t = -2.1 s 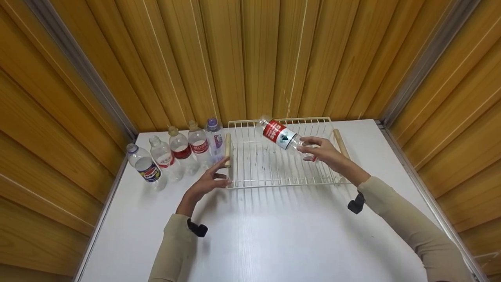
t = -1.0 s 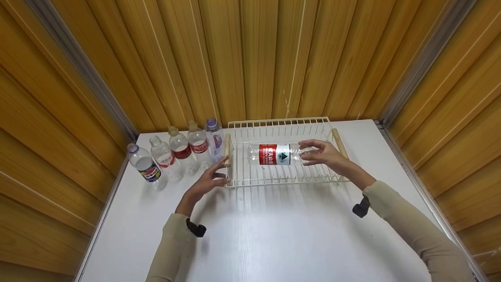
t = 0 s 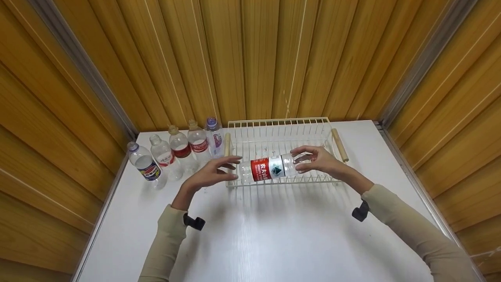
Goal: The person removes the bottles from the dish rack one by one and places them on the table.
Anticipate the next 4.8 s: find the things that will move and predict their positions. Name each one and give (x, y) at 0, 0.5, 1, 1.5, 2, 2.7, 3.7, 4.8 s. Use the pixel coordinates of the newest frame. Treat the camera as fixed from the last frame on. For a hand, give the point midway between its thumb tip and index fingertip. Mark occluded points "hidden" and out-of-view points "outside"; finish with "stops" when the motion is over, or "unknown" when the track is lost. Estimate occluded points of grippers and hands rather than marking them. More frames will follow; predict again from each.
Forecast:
clear water bottle with red and white label and red neck ring: (275, 167) (273, 174) (273, 178) (260, 166) (236, 150) (206, 147) (179, 163) (133, 192)
left hand: (244, 170) (260, 180) (261, 184) (248, 176) (226, 163) (206, 164) (191, 176) (147, 205)
right hand: (298, 164) (297, 169) (297, 172) (320, 154) (341, 148) (345, 157) (349, 159) (348, 161)

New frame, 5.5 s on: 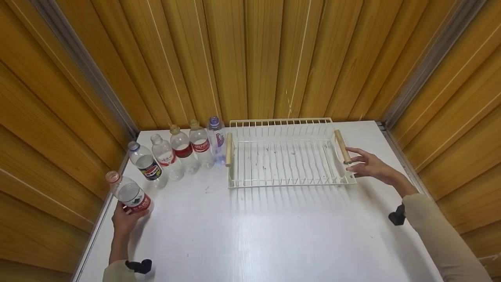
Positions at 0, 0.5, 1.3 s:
clear water bottle with red and white label and red neck ring: (130, 194) (127, 186) (128, 176)
left hand: (141, 206) (138, 198) (138, 189)

